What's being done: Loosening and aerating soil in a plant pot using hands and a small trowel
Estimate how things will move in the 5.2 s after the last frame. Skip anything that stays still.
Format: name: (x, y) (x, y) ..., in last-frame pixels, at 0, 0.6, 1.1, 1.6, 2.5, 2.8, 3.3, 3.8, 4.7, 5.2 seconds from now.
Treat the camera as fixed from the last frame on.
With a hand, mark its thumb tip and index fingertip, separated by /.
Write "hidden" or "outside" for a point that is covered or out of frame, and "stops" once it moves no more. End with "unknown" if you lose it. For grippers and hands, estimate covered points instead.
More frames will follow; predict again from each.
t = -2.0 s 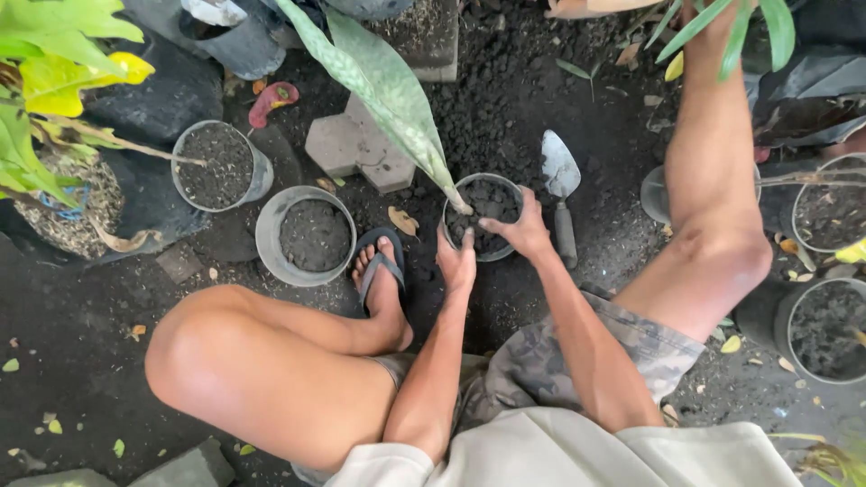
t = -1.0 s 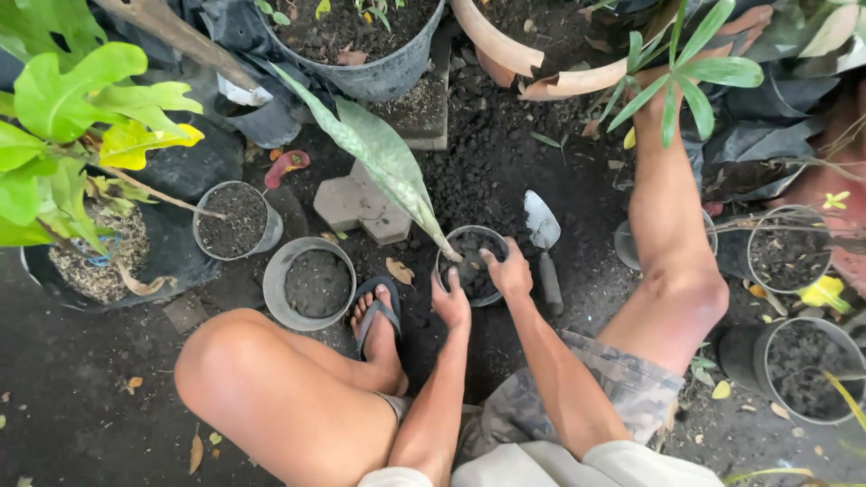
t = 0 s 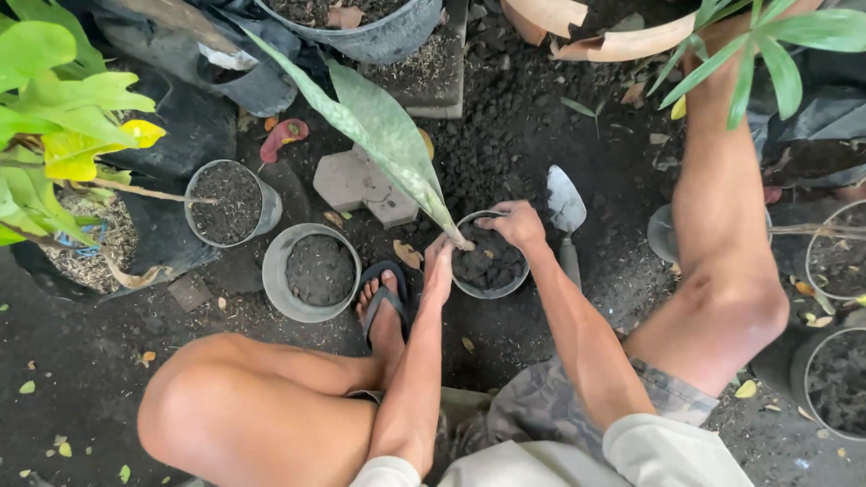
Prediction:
left hand: (456, 242)/(462, 233) (478, 233)/(462, 233) (476, 239)/(465, 233) (475, 250)/(452, 242) (483, 259)/(453, 242) (491, 247)/(457, 239) (510, 259)/(469, 257) (493, 267)/(463, 264) (502, 260)/(463, 256) (502, 272)/(475, 260)
right hand: (482, 222)/(487, 219) (492, 229)/(505, 223) (498, 235)/(512, 228) (490, 237)/(520, 224) (492, 235)/(525, 219) (502, 241)/(536, 234) (516, 238)/(529, 239) (508, 266)/(520, 258) (517, 261)/(512, 275) (523, 265)/(522, 275)

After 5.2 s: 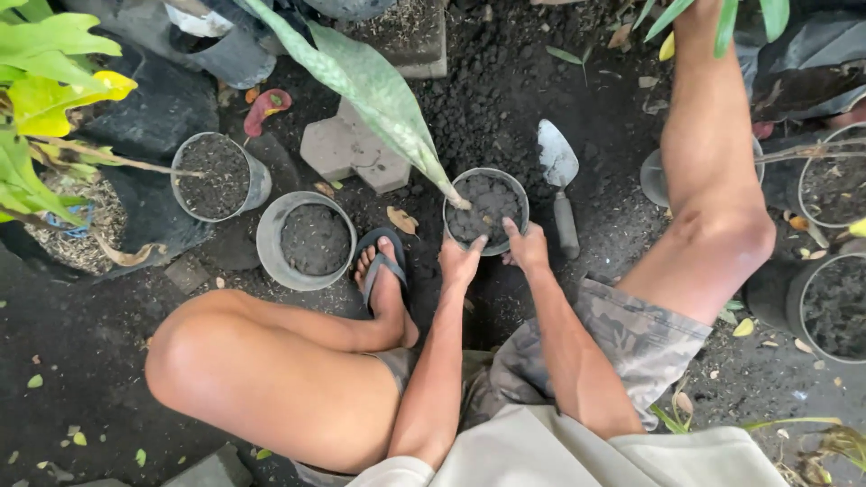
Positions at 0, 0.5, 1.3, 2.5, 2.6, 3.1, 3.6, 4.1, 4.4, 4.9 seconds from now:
left hand: (487, 229)/(459, 221) (462, 221)/(447, 211) (458, 212)/(439, 212) (466, 211)/(441, 205) (465, 212)/(440, 205) (445, 230)/(441, 194) (473, 200)/(463, 184) (474, 204)/(459, 181) (472, 203)/(460, 186) (472, 194)/(466, 179)
right hand: (508, 222)/(508, 233) (486, 228)/(520, 172) (480, 225)/(524, 185) (490, 193)/(500, 194) (491, 191)/(503, 195) (486, 184)/(499, 182) (477, 191)/(488, 182) (481, 184)/(490, 182) (496, 184)/(500, 184) (504, 198)/(502, 195)

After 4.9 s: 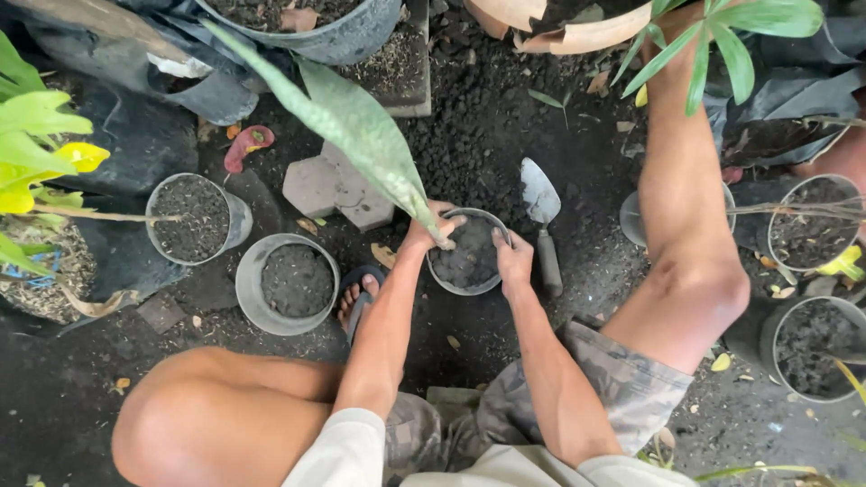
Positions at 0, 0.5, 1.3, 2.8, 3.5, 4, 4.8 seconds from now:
left hand: (464, 229)/(459, 213) (433, 233)/(435, 226) (437, 242)/(433, 236) (449, 267)/(440, 261) (476, 261)/(442, 254) (469, 252)/(431, 244) (458, 249)/(431, 242)
right hand: (496, 233)/(495, 230) (502, 248)/(502, 252) (498, 224)/(506, 222) (471, 269)/(501, 251) (474, 273)/(498, 265) (481, 247)/(504, 244) (490, 236)/(494, 240)

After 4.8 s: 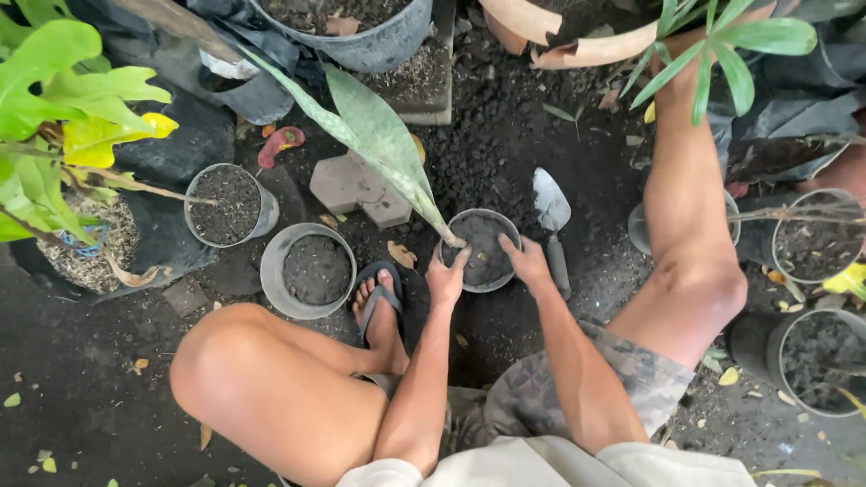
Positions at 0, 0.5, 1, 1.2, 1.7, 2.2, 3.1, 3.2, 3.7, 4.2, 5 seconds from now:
left hand: (472, 244)/(445, 239) (471, 247)/(448, 236) (470, 247)/(449, 239) (466, 247)/(447, 239) (464, 248)/(445, 241) (459, 249)/(446, 239) (457, 244)/(446, 241) (455, 244)/(445, 240) (461, 250)/(445, 248) (455, 251)/(442, 246) (475, 248)/(449, 241)
right hand: (501, 237)/(505, 243) (500, 239)/(509, 239) (504, 241)/(509, 243) (502, 241)/(510, 243) (501, 237)/(508, 238) (501, 232)/(508, 232) (488, 235)/(495, 229) (489, 232)/(497, 226) (491, 236)/(502, 233) stops

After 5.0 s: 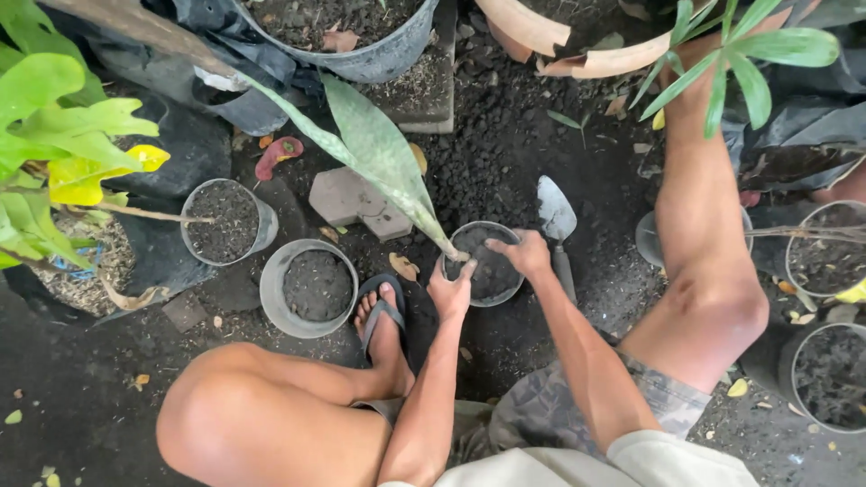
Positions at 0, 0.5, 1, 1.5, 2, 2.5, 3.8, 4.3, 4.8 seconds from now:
left hand: (477, 258)/(449, 250) (459, 252)/(450, 241) (457, 252)/(454, 241) (461, 243)/(451, 242) (462, 244)/(452, 242) (468, 254)/(444, 245) (489, 261)/(455, 250) (487, 277)/(468, 262) (474, 273)/(465, 268)
right hand: (489, 243)/(502, 240) (488, 228)/(505, 222) (463, 232)/(478, 227) (498, 233)/(501, 237) (497, 234)/(499, 236) (489, 239)/(497, 246) (493, 253)/(512, 250) (496, 273)/(513, 255) (511, 264)/(510, 259)

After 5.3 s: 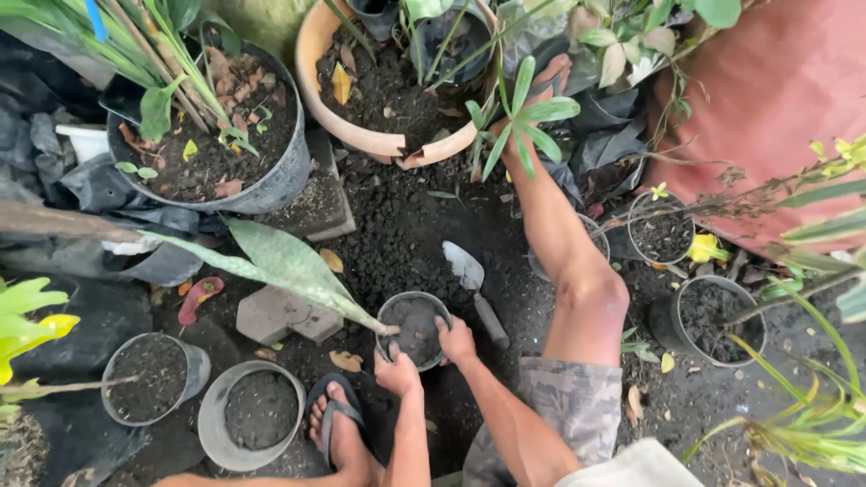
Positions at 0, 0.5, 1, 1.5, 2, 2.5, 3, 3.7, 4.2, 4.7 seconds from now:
small grey pot with snake plant: (414, 330) (414, 333) (420, 336) (410, 337) (406, 329) (408, 335) (406, 332) (408, 335) (396, 335) (400, 335)
left hand: (393, 346)/(382, 339) (387, 332)/(378, 325) (392, 333)/(385, 329) (379, 341)/(374, 338) (387, 336)/(370, 332) (402, 341)/(375, 336) (403, 337)/(375, 337) (412, 336)/(375, 346) (397, 336)/(364, 342) (398, 337)/(396, 328)
right hand: (441, 323)/(438, 322) (432, 308)/(433, 307) (430, 304)/(430, 302) (421, 313)/(423, 313) (417, 328)/(429, 321) (399, 332)/(440, 303) (404, 320)/(434, 299) (450, 285)/(437, 268) (437, 307)/(437, 302) (420, 300)/(423, 322)

